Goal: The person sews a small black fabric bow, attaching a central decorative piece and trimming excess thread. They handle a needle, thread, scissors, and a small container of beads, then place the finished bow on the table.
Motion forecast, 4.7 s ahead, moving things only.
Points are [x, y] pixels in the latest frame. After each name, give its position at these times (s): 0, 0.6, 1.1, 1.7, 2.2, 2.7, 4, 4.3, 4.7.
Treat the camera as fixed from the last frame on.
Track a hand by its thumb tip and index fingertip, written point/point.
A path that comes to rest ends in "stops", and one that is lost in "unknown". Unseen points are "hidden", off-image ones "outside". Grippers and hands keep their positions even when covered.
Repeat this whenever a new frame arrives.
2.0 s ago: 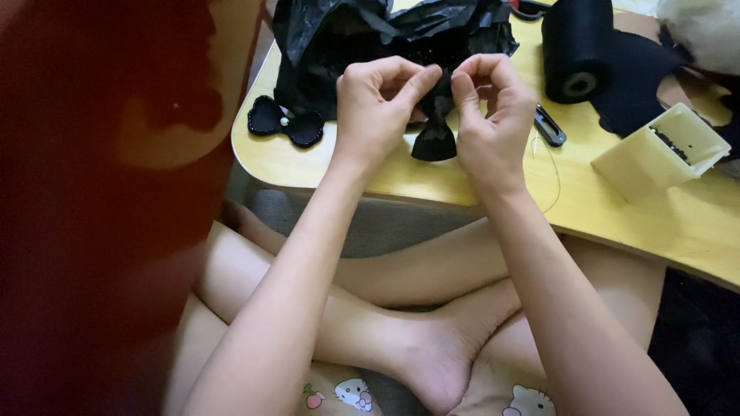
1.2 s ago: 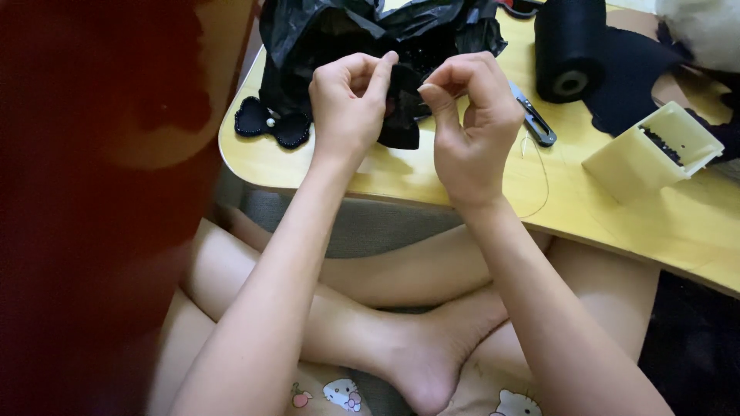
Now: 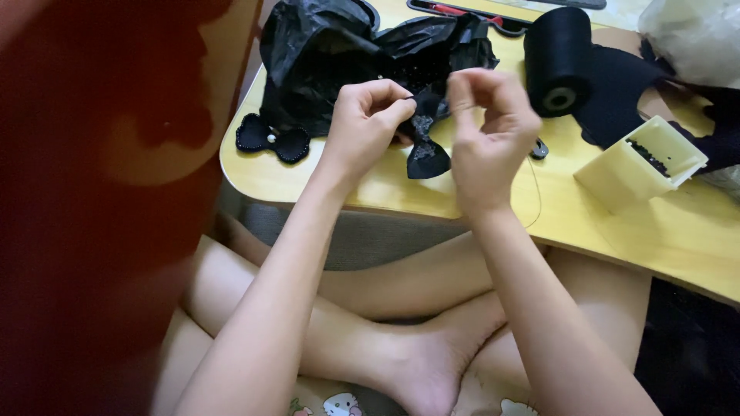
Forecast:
black fabric bow with rhinestone center: [424, 136] [410, 137] [398, 149] [418, 137] [407, 121] [416, 112] [474, 178] [510, 202] [514, 212]
left hand: [410, 104]/[416, 111] [401, 98]/[409, 108] [404, 108]/[413, 113] [405, 100]/[414, 102] [385, 87]/[413, 88] [396, 99]/[399, 90] [448, 176]/[455, 159] [526, 215]/[531, 188] [505, 227]/[531, 209]
right hand: [450, 81]/[450, 84] [422, 107]/[419, 103] [443, 101]/[438, 105] [440, 83]/[431, 95] [400, 124]/[413, 98] [416, 108]/[425, 97] [515, 177]/[519, 170] [549, 213]/[562, 191] [545, 232]/[556, 210]

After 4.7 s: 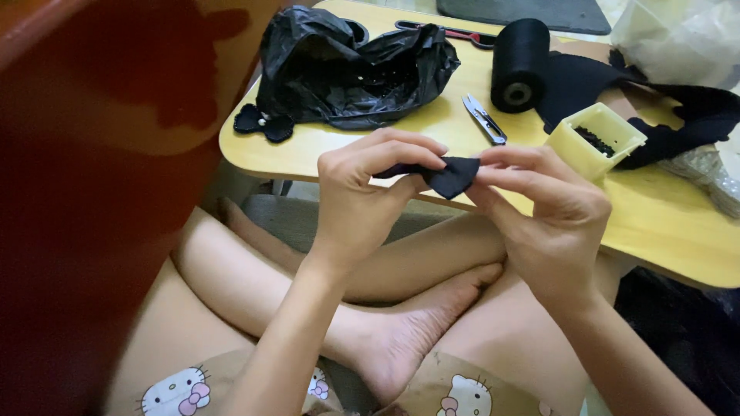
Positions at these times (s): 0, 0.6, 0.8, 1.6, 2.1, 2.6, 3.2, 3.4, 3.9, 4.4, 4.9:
black fabric bow with rhinestone center: [437, 172] [415, 167] [414, 170] [431, 183] [428, 182] [415, 191] [452, 209] [455, 209] [449, 220] [434, 178] [438, 177]
left hand: [431, 185]/[441, 163] [414, 177]/[416, 160] [408, 178]/[413, 166] [427, 198]/[430, 183] [437, 201]/[426, 147] [395, 155]/[397, 158] [428, 168]/[430, 178] [426, 171]/[431, 177] [424, 169]/[428, 186] [399, 151]/[411, 169] [406, 150]/[417, 165]
right hand: [470, 194]/[472, 170] [453, 193]/[469, 158] [453, 192]/[452, 169] [489, 162]/[482, 177] [461, 200]/[464, 190] [457, 184]/[442, 190] [458, 179]/[458, 174] [457, 179]/[466, 155] [437, 193]/[449, 175] [464, 189]/[463, 185] [471, 190]/[468, 185]

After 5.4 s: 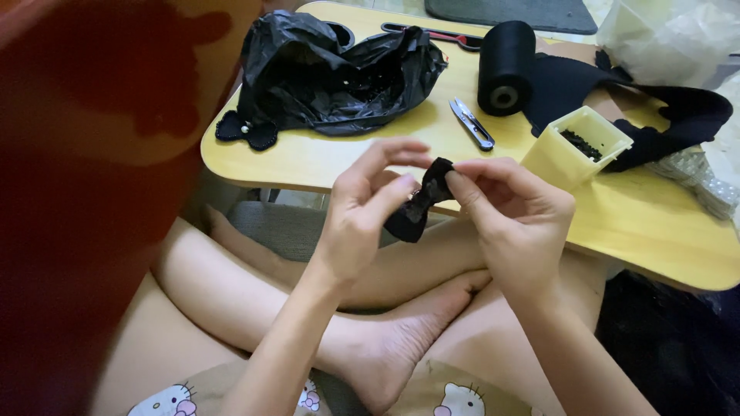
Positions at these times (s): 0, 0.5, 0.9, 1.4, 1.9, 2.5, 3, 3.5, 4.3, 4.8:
black fabric bow with rhinestone center: [423, 200] [424, 202] [409, 218] [416, 207] [418, 215] [402, 213] [403, 214] [417, 212] [441, 189] [437, 183]
left hand: [408, 188]/[426, 148] [423, 183]/[434, 171] [405, 164]/[409, 165] [373, 174]/[383, 140] [426, 207]/[434, 185] [410, 166]/[413, 180] [417, 181]/[419, 182] [422, 198]/[423, 186] [418, 183]/[424, 191] [412, 179]/[419, 181]
right hand: [455, 181]/[458, 170] [441, 183]/[447, 176] [434, 187]/[437, 182] [443, 180]/[446, 172] [429, 190]/[438, 183] [473, 162]/[473, 157] [437, 182]/[431, 191] [439, 177]/[448, 166] [454, 169]/[452, 186] [455, 154]/[442, 190]

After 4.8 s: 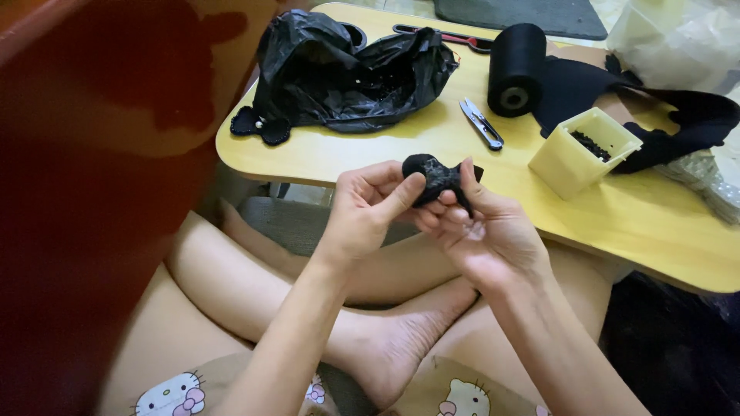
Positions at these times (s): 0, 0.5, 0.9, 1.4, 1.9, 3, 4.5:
black fabric bow with rhinestone center: [446, 180] [449, 186] [431, 185] [425, 183] [438, 194] [454, 186] [436, 182]
left hand: [422, 176]/[429, 178] [433, 186]/[432, 186] [414, 173]/[417, 179] [409, 172]/[411, 182] [403, 175]/[408, 177] [391, 175]/[404, 188] [414, 179]/[408, 179]
right hand: [465, 151]/[451, 187] [465, 166]/[460, 179] [502, 152]/[458, 178] [497, 151]/[453, 175] [453, 187]/[445, 187] [465, 169]/[463, 175] [470, 164]/[458, 173]

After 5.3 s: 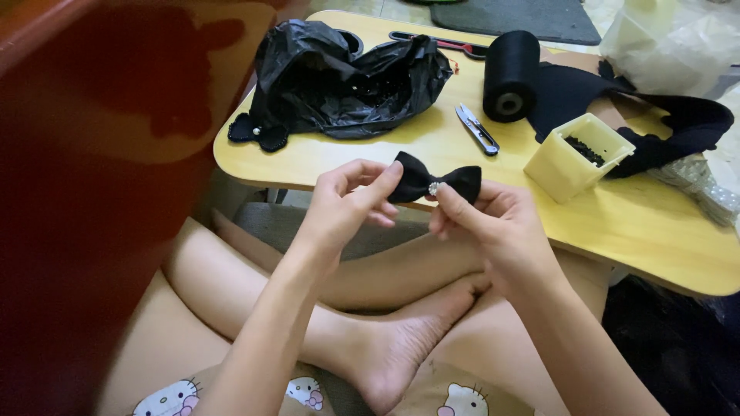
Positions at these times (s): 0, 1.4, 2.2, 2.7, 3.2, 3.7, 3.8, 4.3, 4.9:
black fabric bow with rhinestone center: [435, 185] [440, 177] [407, 117] stops
black beaded bow with pearl center: [257, 132] [257, 132] [242, 132] [255, 141] stops
left hand: [399, 165]/[397, 177] [305, 151]/[305, 151] [271, 143]/[260, 135] [312, 106]/[310, 92] [331, 82]/[325, 75] [324, 81]/[325, 66] [326, 73]/[326, 66] [326, 69]/[324, 43] [337, 88]/[328, 67]
right hand: [439, 185]/[438, 208] [466, 175]/[458, 184] [424, 139]/[463, 120] [412, 162]/[408, 164] [347, 66]/[341, 60] [347, 82]/[344, 70] [352, 71]/[347, 67] [349, 78]/[347, 67] [357, 73]/[356, 67]

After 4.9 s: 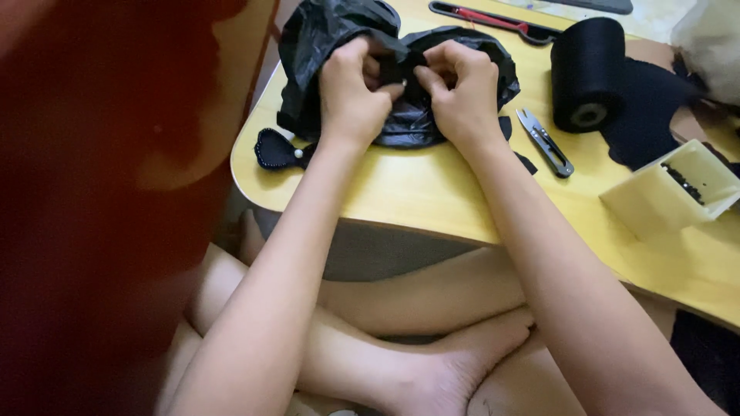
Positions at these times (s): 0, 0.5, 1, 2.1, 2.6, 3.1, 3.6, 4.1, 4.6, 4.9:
black plastic bag: [398, 75] [396, 84] [396, 83] [396, 90] [397, 87] [394, 89] [393, 97] [393, 107] [395, 92] [398, 83]
left hand: [395, 90]/[389, 63] [395, 76]/[395, 71] [400, 80]/[397, 74] [396, 80]/[389, 57] [401, 62]/[398, 67] [398, 66]/[394, 73] [383, 73]/[387, 72] [397, 74]/[388, 73] [404, 81]/[392, 86] [395, 73]/[387, 79]
right hand: [423, 72]/[423, 65] [423, 60]/[421, 70] [410, 68]/[412, 74] [429, 76]/[431, 57] [429, 58]/[426, 64] [414, 74]/[417, 76] [425, 71]/[428, 65] [415, 78]/[420, 70] [429, 71]/[428, 72] [438, 62]/[436, 62]

